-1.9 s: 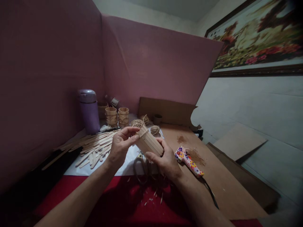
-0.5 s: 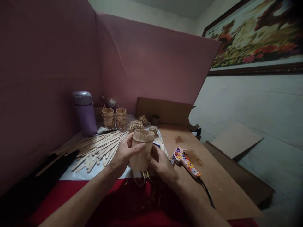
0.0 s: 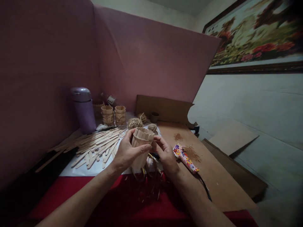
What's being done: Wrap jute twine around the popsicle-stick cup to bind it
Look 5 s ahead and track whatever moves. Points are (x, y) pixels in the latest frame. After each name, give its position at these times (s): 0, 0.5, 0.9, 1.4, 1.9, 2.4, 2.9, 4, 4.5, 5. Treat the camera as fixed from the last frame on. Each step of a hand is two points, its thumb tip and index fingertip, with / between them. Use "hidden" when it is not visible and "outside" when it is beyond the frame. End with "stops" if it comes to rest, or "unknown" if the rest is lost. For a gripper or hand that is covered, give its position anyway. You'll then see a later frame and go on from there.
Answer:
plain popsicle-stick cup with twine band: (142, 148) (145, 149) (144, 151) (143, 152) (143, 153) (144, 153) (145, 148) (140, 145) (136, 135) (142, 140)
left hand: (152, 144)/(142, 132) (144, 135)/(142, 126) (144, 135)/(141, 127) (145, 137)/(141, 128) (144, 136)/(141, 131) (144, 136)/(141, 129) (145, 137)/(138, 128) (132, 128)/(135, 127) (131, 128)/(129, 122) (131, 127)/(132, 126)
right hand: (152, 141)/(150, 139) (147, 153)/(146, 137) (144, 153)/(143, 138) (141, 155)/(142, 141) (140, 156)/(142, 141) (140, 155)/(142, 141) (137, 157)/(149, 136) (136, 153)/(144, 134) (130, 146)/(141, 127) (135, 145)/(148, 132)

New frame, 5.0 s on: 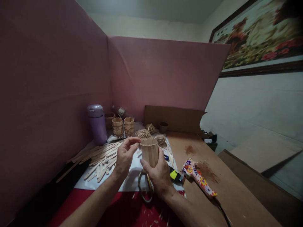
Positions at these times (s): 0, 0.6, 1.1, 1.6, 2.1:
popsicle-stick cup with crisscross twine: (109, 120) hidden hidden hidden (166, 116)
left hand: (139, 142)/(139, 140) (122, 108)/(121, 111) unknown

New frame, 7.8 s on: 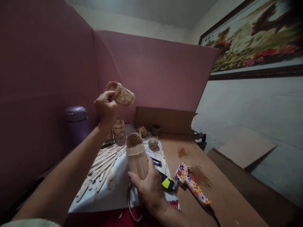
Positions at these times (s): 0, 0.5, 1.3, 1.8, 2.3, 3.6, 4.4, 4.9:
plain popsicle-stick cup with twine band: (138, 161) (138, 162) (142, 159) (145, 157) (136, 164) (144, 173) (140, 174) (138, 174)
popsicle-stick cup with crisscross twine: (121, 95) hidden hidden (98, 127) stops
right hand: (132, 172)/(145, 153) (131, 173)/(145, 153) (134, 168)/(146, 153) (136, 164)/(149, 150) (140, 165)/(143, 153) (140, 166)/(152, 144) (148, 159)/(149, 148) (147, 158)/(148, 150)

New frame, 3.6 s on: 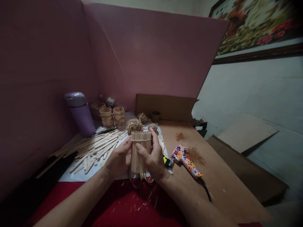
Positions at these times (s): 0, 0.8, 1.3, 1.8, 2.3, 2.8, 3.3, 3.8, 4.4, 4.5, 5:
plain popsicle-stick cup with twine band: (141, 151) (138, 152) (136, 152) (135, 152) (135, 152) (132, 153) (134, 156) (136, 157) (133, 151) stops
left hand: (135, 141)/(139, 133) (138, 142)/(141, 136) (136, 141)/(141, 139) (133, 138)/(142, 141) (132, 138)/(144, 142) (130, 137)/(144, 142) (131, 140)/(143, 142) (134, 145)/(142, 136) (138, 146)/(134, 128) (138, 145)/(132, 127) (138, 143)/(135, 130)
right hand: (136, 145)/(149, 127) (144, 139)/(146, 130) (144, 138)/(145, 133) (147, 136)/(145, 132) (145, 137)/(145, 135) (146, 137)/(143, 136) (150, 138)/(145, 136) (150, 139)/(146, 135) (144, 144)/(143, 141) (143, 144)/(142, 141) (144, 142)/(143, 142)

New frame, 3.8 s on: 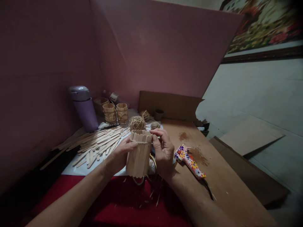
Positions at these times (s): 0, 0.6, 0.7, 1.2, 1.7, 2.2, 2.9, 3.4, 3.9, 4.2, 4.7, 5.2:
plain popsicle-stick cup with twine band: (139, 154) (137, 147) (137, 148) (137, 149) (136, 149) (135, 151) (135, 150) (135, 150) (135, 148) (136, 149) (136, 149) (139, 150)
left hand: (139, 142)/(145, 133) (142, 143)/(137, 124) (142, 142)/(136, 123) (142, 140)/(138, 127) (137, 134)/(142, 135) (138, 134)/(137, 130) (137, 133)/(142, 139) (137, 133)/(137, 136) (139, 136)/(132, 124) (140, 137)/(133, 125) (132, 131)/(145, 136) (137, 140)/(138, 127)
right hand: (154, 136)/(150, 133) (148, 141)/(147, 139) (147, 141)/(146, 139) (148, 139)/(147, 139) (148, 138)/(146, 139) (142, 139)/(146, 141) (145, 138)/(146, 142) (145, 140)/(144, 142) (145, 139)/(144, 143) (147, 142)/(146, 144) (155, 136)/(155, 137) (157, 131)/(156, 130)

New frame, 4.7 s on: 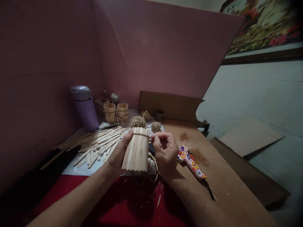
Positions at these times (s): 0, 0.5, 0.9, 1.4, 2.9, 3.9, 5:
left hand: (134, 131)/(146, 136) (139, 140)/(139, 127) (143, 146)/(138, 126) (147, 143)/(140, 130) (141, 137)/(137, 126) (147, 146)/(143, 131) (145, 145)/(138, 127)
right hand: (156, 136)/(156, 137) (158, 132)/(157, 130) (157, 131)/(152, 130) (145, 137)/(146, 130) (152, 134)/(145, 128) (148, 138)/(149, 128) (159, 129)/(159, 129)

